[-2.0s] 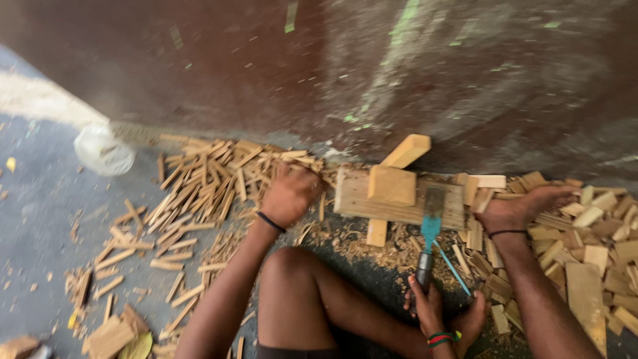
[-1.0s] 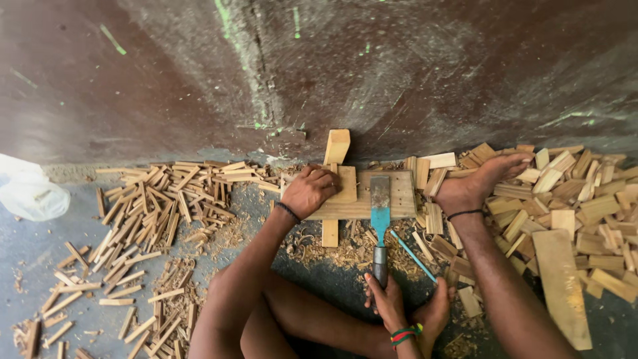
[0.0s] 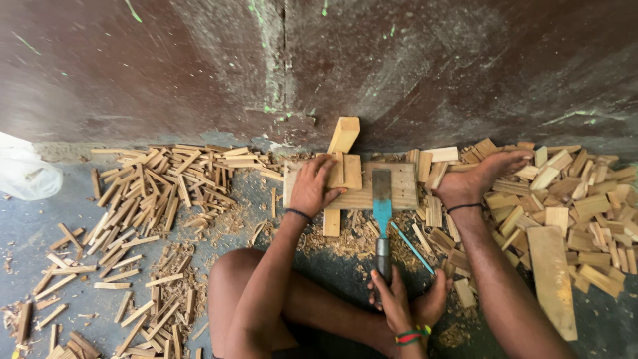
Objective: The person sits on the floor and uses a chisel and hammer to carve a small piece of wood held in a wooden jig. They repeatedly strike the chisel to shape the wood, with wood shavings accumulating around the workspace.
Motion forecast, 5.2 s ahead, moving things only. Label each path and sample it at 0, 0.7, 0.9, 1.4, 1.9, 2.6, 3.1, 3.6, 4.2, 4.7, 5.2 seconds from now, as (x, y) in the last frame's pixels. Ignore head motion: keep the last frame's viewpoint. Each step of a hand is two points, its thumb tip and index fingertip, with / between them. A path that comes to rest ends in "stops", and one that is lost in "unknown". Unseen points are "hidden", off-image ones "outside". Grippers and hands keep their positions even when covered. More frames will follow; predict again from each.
chisel with blue blade and dark handle: (383, 236) (393, 250) (385, 250) (366, 261) (364, 261) (355, 258) (346, 229) (364, 248) (365, 261) stops
left hand: (345, 191)/(333, 159) (347, 196)/(324, 154) (375, 227)/(365, 189) (394, 250)/(381, 245) (392, 248)/(381, 242) (382, 248)/(373, 241) (373, 214)/(366, 207) (399, 240)/(383, 228) (395, 244)/(384, 241) stops
right hand: (372, 270)/(374, 268) (388, 289)/(404, 269) (387, 295)/(398, 272) (376, 301)/(380, 278) (377, 297)/(381, 279) (351, 294)/(365, 269) (345, 268)/(360, 243) (365, 289)/(378, 261) (375, 303)/(383, 278) stops

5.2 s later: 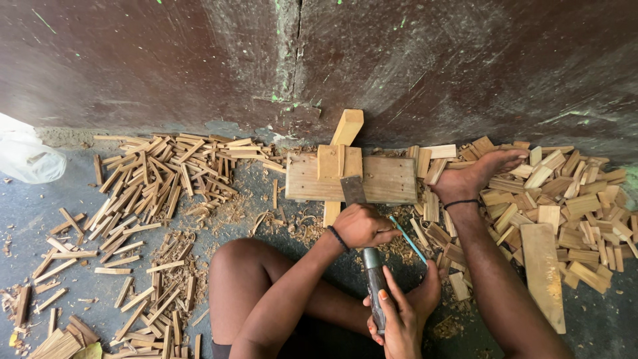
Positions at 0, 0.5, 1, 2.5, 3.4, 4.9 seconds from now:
chisel with blue blade and dark handle: (369, 252) (369, 252) (369, 253) (354, 218) (352, 217) (387, 251)
left hand: (398, 236)/(388, 231) (396, 237)/(388, 232) (398, 237)/(385, 234) (384, 204)/(377, 198) (384, 200)/(371, 198) (419, 239)/(403, 236)
right hand: (381, 292)/(385, 270) (382, 292)/(384, 270) (382, 292)/(385, 270) (352, 253)/(364, 229) (350, 252)/(363, 227) (394, 293)/(399, 266)

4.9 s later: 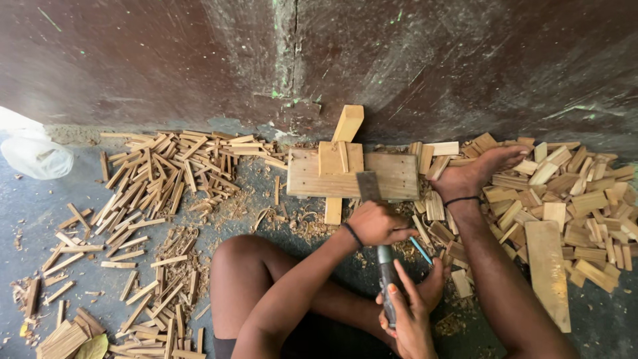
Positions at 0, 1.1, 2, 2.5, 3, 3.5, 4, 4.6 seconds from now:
chisel with blue blade and dark handle: (383, 249) (368, 243) (366, 235) (363, 240) (361, 233) (358, 227) (363, 218) (374, 236)
left hand: (415, 237)/(399, 234) (397, 225)/(388, 217) (394, 217)/(377, 215) (392, 231)/(376, 224) (390, 221)/(374, 217) (381, 213)/(375, 213) (390, 206)/(375, 200) (345, 184)/(337, 165)
right hand: (389, 290)/(395, 264) (373, 280)/(379, 256) (369, 273)/(377, 247) (372, 281)/(377, 255) (364, 269)/(374, 243) (352, 266)/(366, 239) (372, 257)/(380, 232) (375, 278)/(388, 253)

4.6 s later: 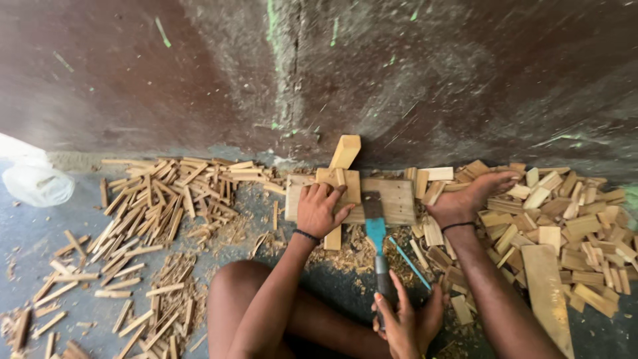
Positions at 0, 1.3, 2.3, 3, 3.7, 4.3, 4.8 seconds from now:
chisel with blue blade and dark handle: (380, 259) (384, 259) (379, 264) (377, 265) (377, 268) (378, 272) (360, 278)
left hand: (350, 207)/(342, 189) (346, 199)/(346, 185) (343, 205)/(332, 189) (344, 203)/(341, 187) (346, 207)/(341, 176) (404, 271)/(403, 244) (392, 264)/(374, 259)
right hand: (381, 303)/(394, 276) (380, 298)/(385, 288) (377, 306)/(381, 294) (378, 308)/(382, 295) (378, 308)/(381, 299) (378, 318)/(393, 295) (412, 214)/(471, 215)

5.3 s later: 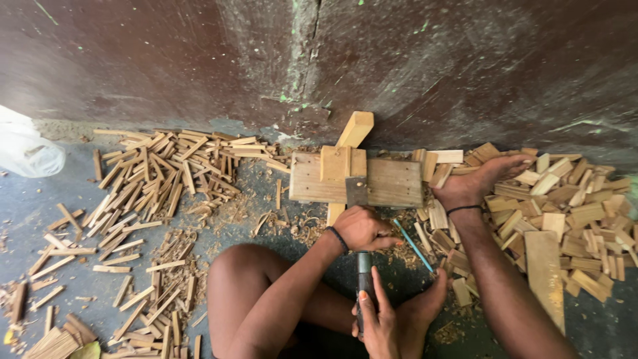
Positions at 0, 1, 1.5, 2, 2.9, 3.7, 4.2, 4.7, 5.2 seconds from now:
chisel with blue blade and dark handle: (363, 254) (362, 257) (365, 265) (367, 252) (362, 255) (405, 253) (402, 252) (379, 250) (372, 252)
left hand: (398, 245)/(381, 238) (397, 246)/(378, 238) (400, 254)/(388, 243) (404, 244)/(384, 237) (399, 249)/(378, 242) (353, 190)/(347, 165) (353, 184)/(351, 161) (392, 241)/(390, 200) (399, 244)/(389, 237)
right hand: (492, 158)/(505, 170) (356, 303)/(368, 276) (364, 290)/(375, 267) (361, 292)/(374, 266) (360, 296)/(372, 271) (398, 295)/(415, 272) (398, 291)/(410, 271) (377, 294)/(388, 270) (369, 295)/(381, 270)

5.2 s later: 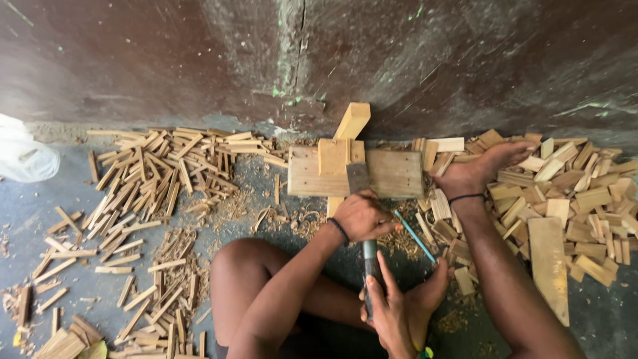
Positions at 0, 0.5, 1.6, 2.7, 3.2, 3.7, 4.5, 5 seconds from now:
chisel with blue blade and dark handle: (369, 242) (360, 232) (389, 242) (361, 234) (362, 221) (370, 212) (384, 236) (382, 233)
left hand: (394, 233)/(385, 227) (384, 220)/(383, 216) (423, 234)/(405, 228) (394, 226)/(377, 220) (393, 210)/(375, 211) (395, 196)/(382, 192) (344, 180)/(340, 161) (344, 174)/(334, 163)
right hand: (367, 284)/(378, 260) (357, 271)/(372, 244) (393, 276)/(402, 253) (363, 269)/(372, 243) (355, 263)/(370, 235) (374, 245)/(381, 220) (378, 273)/(390, 253) (391, 270)/(383, 261)

